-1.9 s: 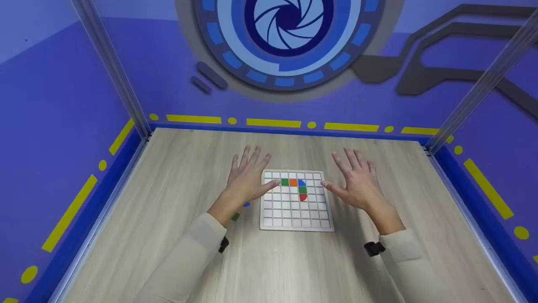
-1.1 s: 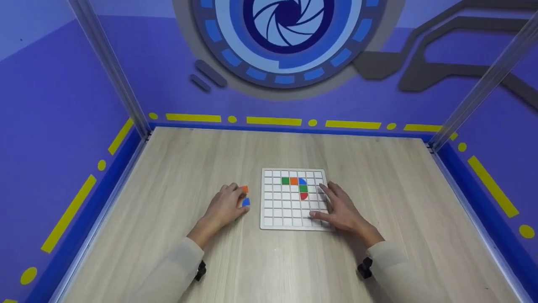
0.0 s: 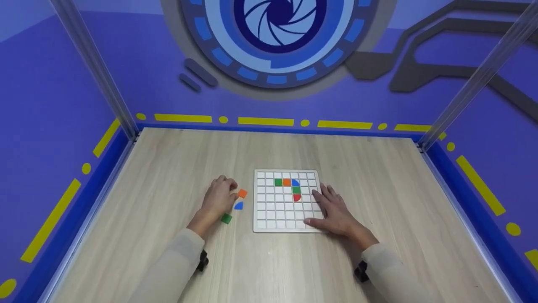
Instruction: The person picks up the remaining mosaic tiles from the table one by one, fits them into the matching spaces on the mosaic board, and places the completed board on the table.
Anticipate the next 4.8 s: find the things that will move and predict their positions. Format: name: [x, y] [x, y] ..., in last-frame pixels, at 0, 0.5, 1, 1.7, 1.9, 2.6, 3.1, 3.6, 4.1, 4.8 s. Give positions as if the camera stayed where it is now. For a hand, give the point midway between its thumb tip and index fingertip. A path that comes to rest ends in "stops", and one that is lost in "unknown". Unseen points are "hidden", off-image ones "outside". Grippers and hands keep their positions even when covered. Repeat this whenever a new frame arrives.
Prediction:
orange square tile: [242, 194] [243, 193] [242, 193] [286, 194] stops
left hand: [241, 194] [244, 194] [248, 195] [290, 193] [292, 194] [291, 198] [291, 198] [292, 198] [289, 198] [247, 198]

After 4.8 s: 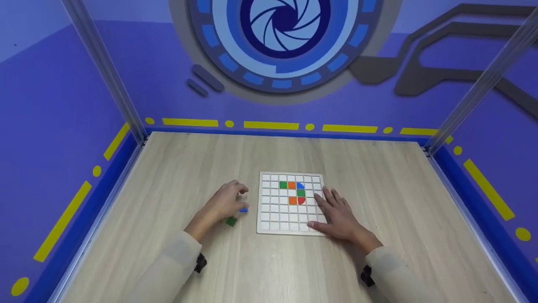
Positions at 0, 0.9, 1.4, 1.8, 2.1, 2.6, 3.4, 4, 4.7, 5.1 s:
blue quarter-circle tile: [244, 210] [246, 205] [261, 199] [281, 196] [285, 198] stops
orange square tile: [227, 199] [227, 199] [227, 199] [227, 199] [227, 199] [227, 199] [227, 198] [227, 198] [245, 189] [273, 199]
left hand: [252, 200] [251, 210] [266, 200] [285, 197] [289, 198] [289, 199] [239, 194] [231, 200] [249, 191] [277, 199]

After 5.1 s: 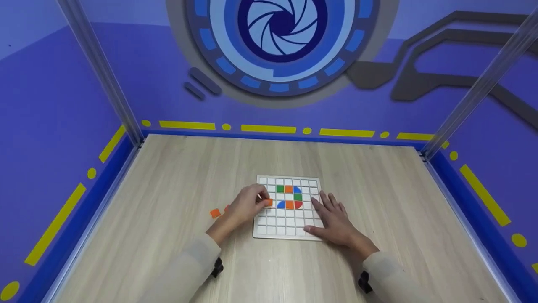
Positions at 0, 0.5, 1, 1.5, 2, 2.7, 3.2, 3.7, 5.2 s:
orange square tile: [269, 203] [279, 209] stops
orange square tile: [226, 208] [226, 208] [226, 208] [226, 208] [226, 208] [226, 208] [227, 210] [226, 210] [282, 218]
left hand: [273, 203] [285, 210] [285, 213] [284, 211] [272, 206] [234, 205] [233, 211] [231, 212] [286, 218]

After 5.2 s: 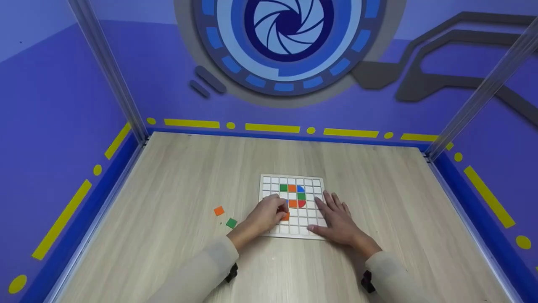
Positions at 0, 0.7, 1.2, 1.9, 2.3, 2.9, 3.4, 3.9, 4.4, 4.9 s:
orange square tile: [219, 210] [219, 210] [219, 210] [219, 210] [219, 210] [234, 204] [271, 206] [293, 216] [293, 221] [294, 221]
left hand: [290, 216] [288, 220] [261, 206] [222, 210] [222, 212] [236, 206] [274, 206] [295, 215] [296, 219] [293, 221]

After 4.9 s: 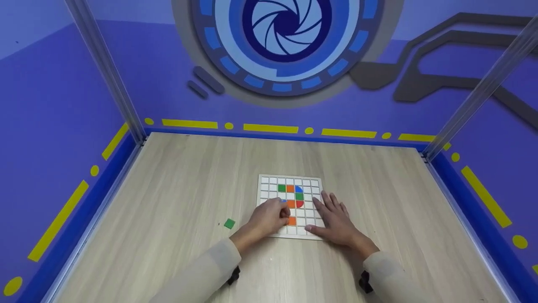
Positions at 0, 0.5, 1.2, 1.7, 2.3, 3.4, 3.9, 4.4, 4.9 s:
green square tile: [229, 223] [229, 223] [229, 223] [230, 221] [236, 220] [297, 214] [302, 218] stops
left hand: [291, 221] [263, 211] [236, 223] [234, 225] [239, 218] [300, 214] [307, 218] [307, 222] [308, 223]

